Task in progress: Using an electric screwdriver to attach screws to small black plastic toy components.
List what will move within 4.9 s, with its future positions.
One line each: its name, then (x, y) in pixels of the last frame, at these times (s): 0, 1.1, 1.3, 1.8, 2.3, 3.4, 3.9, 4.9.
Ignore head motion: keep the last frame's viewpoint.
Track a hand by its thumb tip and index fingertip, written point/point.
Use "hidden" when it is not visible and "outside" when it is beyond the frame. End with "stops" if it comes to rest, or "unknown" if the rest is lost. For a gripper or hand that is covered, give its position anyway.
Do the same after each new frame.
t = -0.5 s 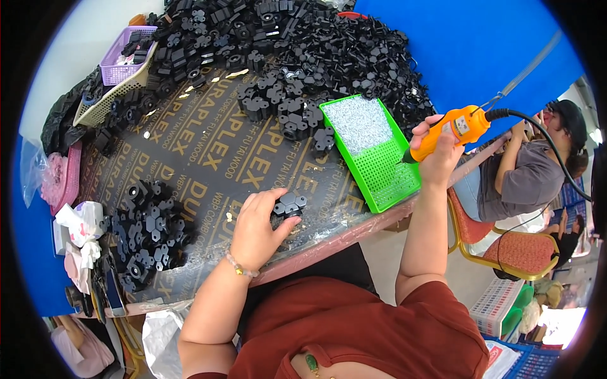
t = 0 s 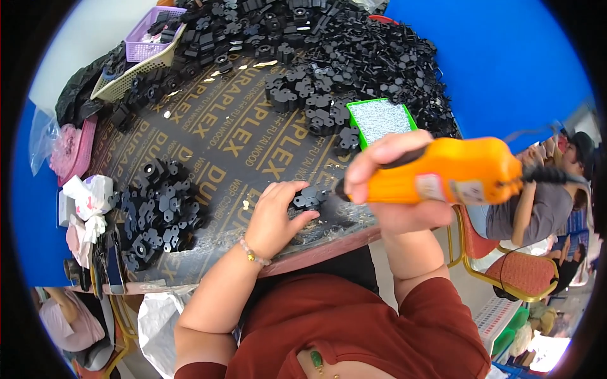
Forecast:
orange electric screwdriver: (438, 173) (258, 207) (375, 193) (203, 305) stops
black plastic toy component: (308, 199) (311, 202) (297, 213) (243, 227) hidden hidden hidden hidden
small handful of black plastic components: hidden hidden hidden (146, 247) (154, 251) (163, 279) (203, 343) hidden
handful of black plastic components: hidden hidden hidden (180, 231) (183, 238) (185, 247) (162, 237) hidden
left hand: (313, 215)/(305, 185) (315, 214)/(307, 191) (298, 233)/(285, 199) (162, 261)/(114, 226) (179, 265)/(141, 227) (177, 292)/(153, 269) (217, 352)/(201, 325) (182, 234)/(134, 179)
right hand: (464, 220)/(380, 147) (356, 159)/(316, 146) (438, 148)/(409, 102) (242, 250)/(217, 181) (197, 250)/(164, 192) (199, 257)/(171, 231) (173, 265)/(158, 210) (203, 217)/(170, 146)

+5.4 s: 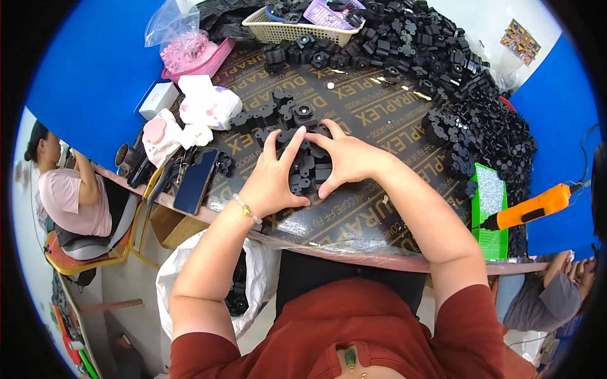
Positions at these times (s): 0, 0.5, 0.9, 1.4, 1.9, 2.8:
large bunch of black plastic components: (307, 166) (309, 172) (258, 207) (220, 294) hidden hidden
bunch of black plastic components: (270, 115) (270, 115) (270, 115) (270, 115) (280, 119) (294, 153)
left hand: (304, 200)/(302, 128) (305, 203)/(305, 137) (266, 239)/(244, 201) (219, 323)/(201, 288) (268, 167)/(264, 100) (280, 179)/(298, 133)
right hand: (327, 194)/(309, 135) (323, 199)/(320, 147) (282, 237)/(264, 187) (233, 303)/(201, 282) (311, 148)/(294, 81) (288, 187)/(288, 139)

